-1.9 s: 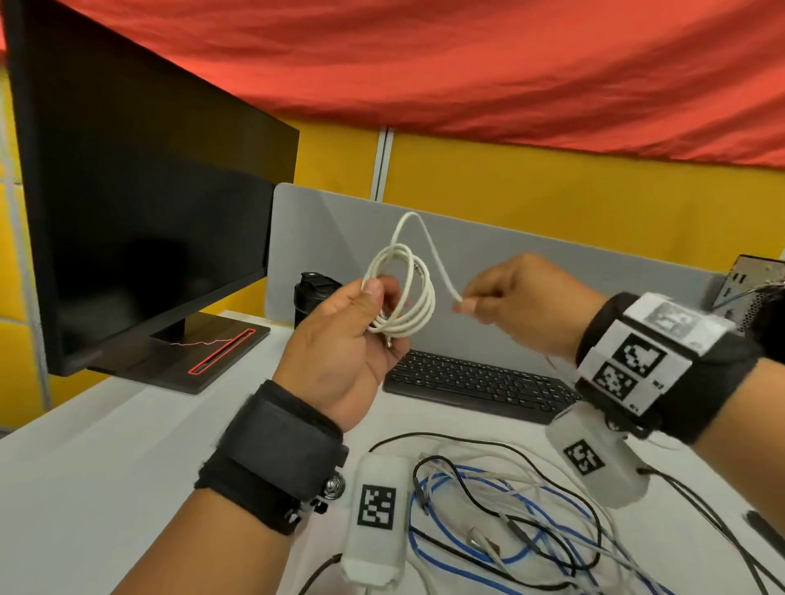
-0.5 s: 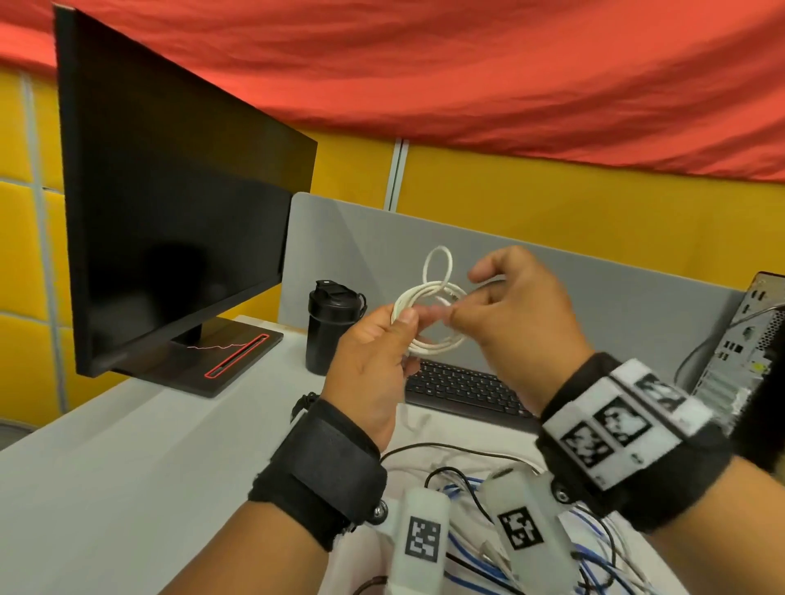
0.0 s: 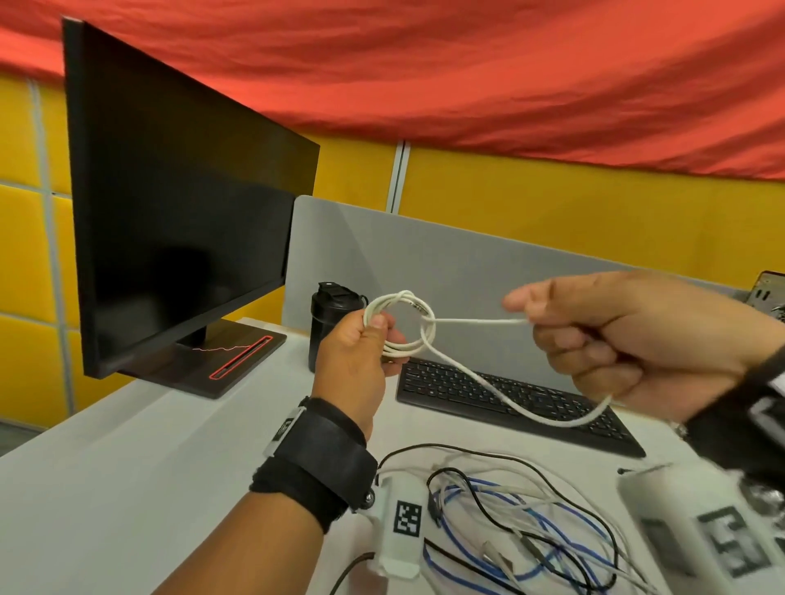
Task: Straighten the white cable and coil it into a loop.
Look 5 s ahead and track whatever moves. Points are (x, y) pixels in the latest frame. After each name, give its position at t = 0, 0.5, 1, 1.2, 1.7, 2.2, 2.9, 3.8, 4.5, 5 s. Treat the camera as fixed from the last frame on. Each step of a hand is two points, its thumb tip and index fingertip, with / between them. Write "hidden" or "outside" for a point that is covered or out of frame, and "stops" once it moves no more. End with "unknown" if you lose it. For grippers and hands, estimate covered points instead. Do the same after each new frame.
white cable: (401, 324) (386, 310) (417, 315) (457, 352) (435, 357) (470, 381) (478, 423) (446, 373) (453, 375) (485, 409)
left hand: (375, 314)/(397, 324) (365, 305)/(386, 306) (398, 312)/(417, 316) (434, 328)/(458, 342) (424, 325)/(423, 297) (455, 330)/(463, 329) (494, 389)/(491, 344) (433, 333)/(437, 343) (444, 348)/(442, 344) (485, 373)/(457, 379)
right hand: (530, 320)/(514, 315) (554, 282)/(514, 275) (477, 376)/(486, 398) (449, 346)/(471, 367) (453, 342)/(441, 325) (472, 341)/(465, 316) (523, 287)/(516, 279) (481, 428)/(456, 419) (466, 350)/(470, 335) (468, 315)/(468, 305)

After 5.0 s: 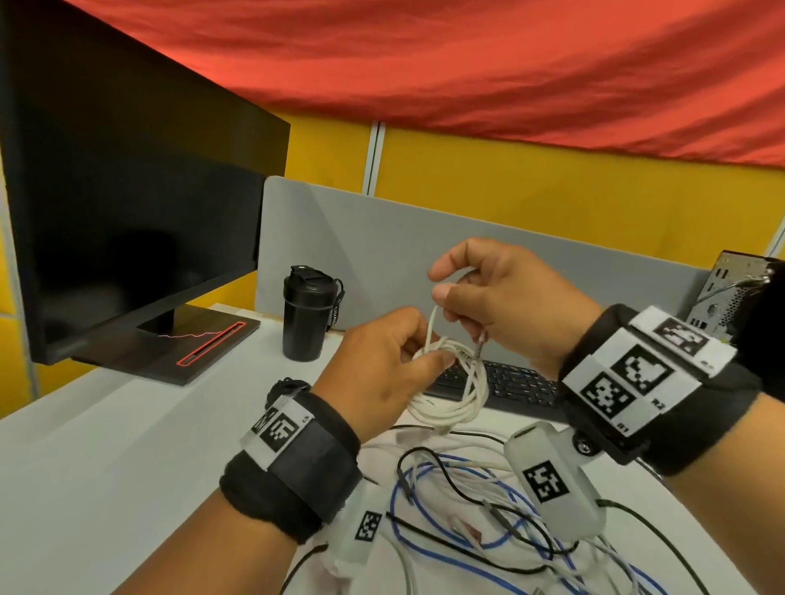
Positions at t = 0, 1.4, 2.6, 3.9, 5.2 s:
white cable: (451, 384) (415, 338) (426, 377) (439, 369) (420, 360)
left hand: (451, 349)/(425, 355) (411, 329)/(401, 324) (432, 345)/(427, 353) (429, 371)/(430, 332) (409, 335)/(423, 324)
right hand: (435, 291)/(434, 281) (433, 346)/(436, 333) (456, 298)/(468, 296) (462, 315)/(462, 311) (446, 353)/(434, 358)

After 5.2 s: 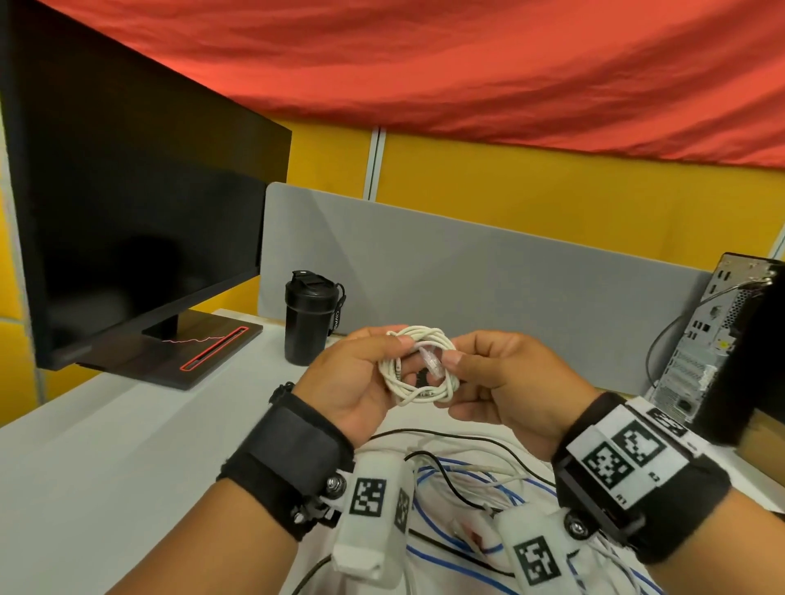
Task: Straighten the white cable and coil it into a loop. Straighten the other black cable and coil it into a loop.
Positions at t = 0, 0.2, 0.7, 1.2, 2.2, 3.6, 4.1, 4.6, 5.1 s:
white cable: (420, 364) (414, 371) (412, 363) (317, 347) hidden hidden hidden hidden hidden
black USB cable: (460, 491) (460, 491) (460, 491) (460, 491) (560, 561) (601, 392) (607, 399) (613, 259) (713, 515)
left hand: (408, 339)/(422, 328) (411, 340)/(422, 336) (403, 353)/(403, 330) (307, 341)/(293, 331) (414, 523)/(406, 505) (543, 384)/(546, 391) (508, 349)/(515, 370) (459, 362)/(470, 374) (488, 360)/(528, 348)
right hand: (445, 357)/(433, 362) (434, 368)/(428, 346) (422, 347)/(428, 332) (487, 380)/(475, 375) (528, 486)/(525, 495) (667, 172)/(669, 176) (552, 338)/(562, 324) (771, 135)/(731, 171) (640, 279)/(612, 257)

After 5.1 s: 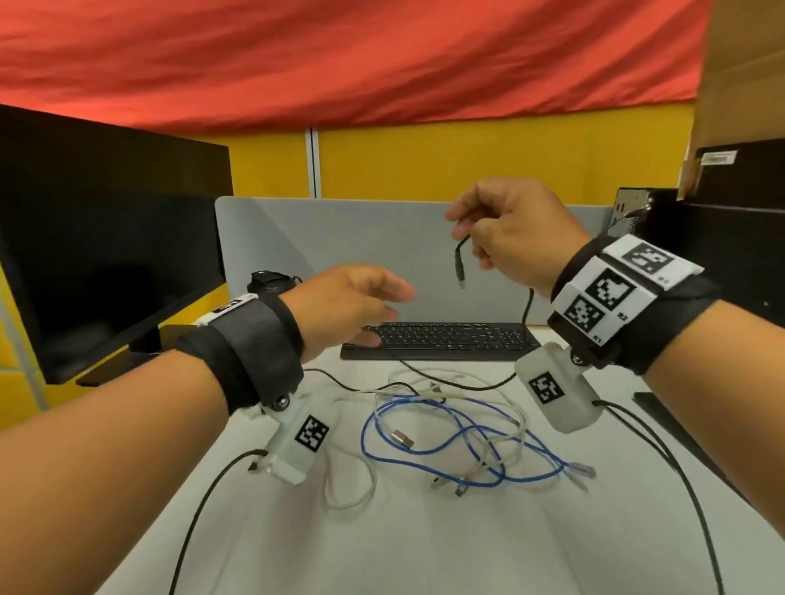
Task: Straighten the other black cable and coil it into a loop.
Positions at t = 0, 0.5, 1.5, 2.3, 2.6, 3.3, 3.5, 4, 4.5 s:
black USB cable: (503, 374) (470, 383) (441, 429) (390, 351) (396, 356) (372, 340) (386, 354) (367, 304) (404, 269)
left hand: (387, 311)/(413, 296) (403, 315)/(421, 330) (387, 336)/(397, 340) (363, 299)/(373, 308) (382, 324)/(393, 339) (353, 290)/(366, 299) (379, 317)/(381, 328) (310, 287)/(310, 303) (331, 312)/(329, 320)
right hand: (479, 230)/(449, 219) (434, 308)/(428, 294) (394, 346)/(395, 362) (404, 357)/(396, 363) (406, 359)/(402, 368) (387, 367)/(374, 374) (385, 359)/(386, 366) (420, 345)/(416, 353) (445, 298)/(430, 313)

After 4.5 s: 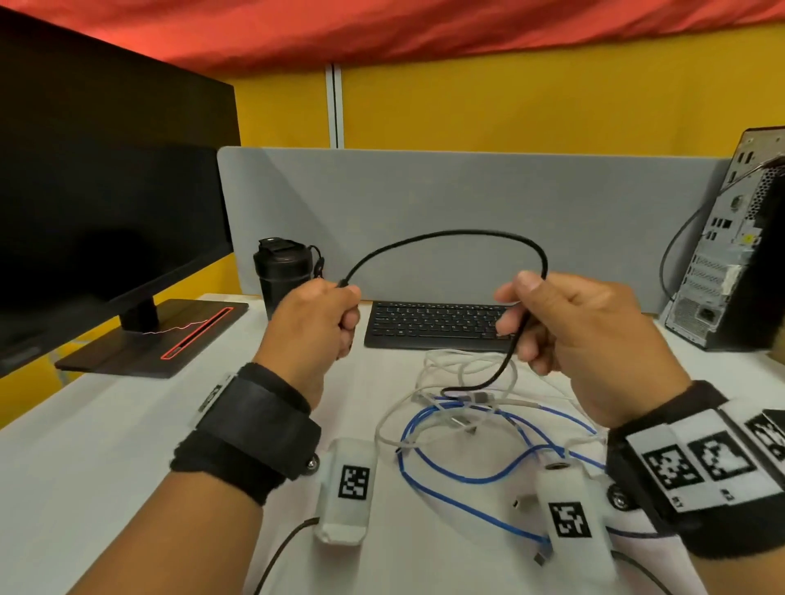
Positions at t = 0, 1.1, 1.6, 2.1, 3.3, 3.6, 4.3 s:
black USB cable: (454, 233) (400, 339) (448, 358) (455, 391) (461, 360) (442, 343) (402, 317)
left hand: (354, 290)/(350, 302) (376, 281)/(383, 287) (442, 327)/(451, 353) (446, 335)/(461, 370) (442, 335)/(463, 357) (420, 313)/(446, 321) (373, 303)/(396, 315)
right hand: (523, 274)/(498, 297) (443, 357)/(429, 365) (487, 307)/(472, 282) (458, 341)/(454, 330) (488, 319)/(476, 314) (468, 316)/(490, 310) (528, 300)/(518, 281)

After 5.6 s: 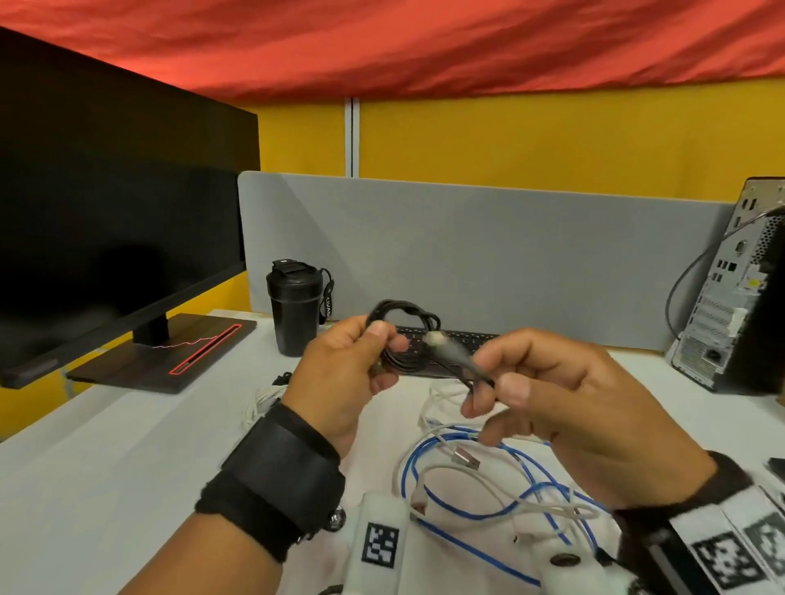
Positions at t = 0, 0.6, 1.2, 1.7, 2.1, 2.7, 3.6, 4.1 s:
black USB cable: (407, 336) (400, 312) (407, 338) (447, 378) (443, 399) (466, 458) (436, 412) (457, 421)
left hand: (383, 324)/(403, 327) (373, 309)/(388, 307) (393, 316)/(409, 319) (431, 352)/(452, 358) (437, 357)/(439, 334) (493, 423)/(467, 424) (442, 361)/(439, 367) (463, 381)/(456, 379)
right hand: (495, 380)/(474, 373) (431, 378)/(415, 389) (436, 415)/(422, 427) (452, 391)/(459, 402) (446, 402)/(437, 350) (505, 358)/(497, 360) (445, 412)/(443, 361) (464, 397)/(467, 377)

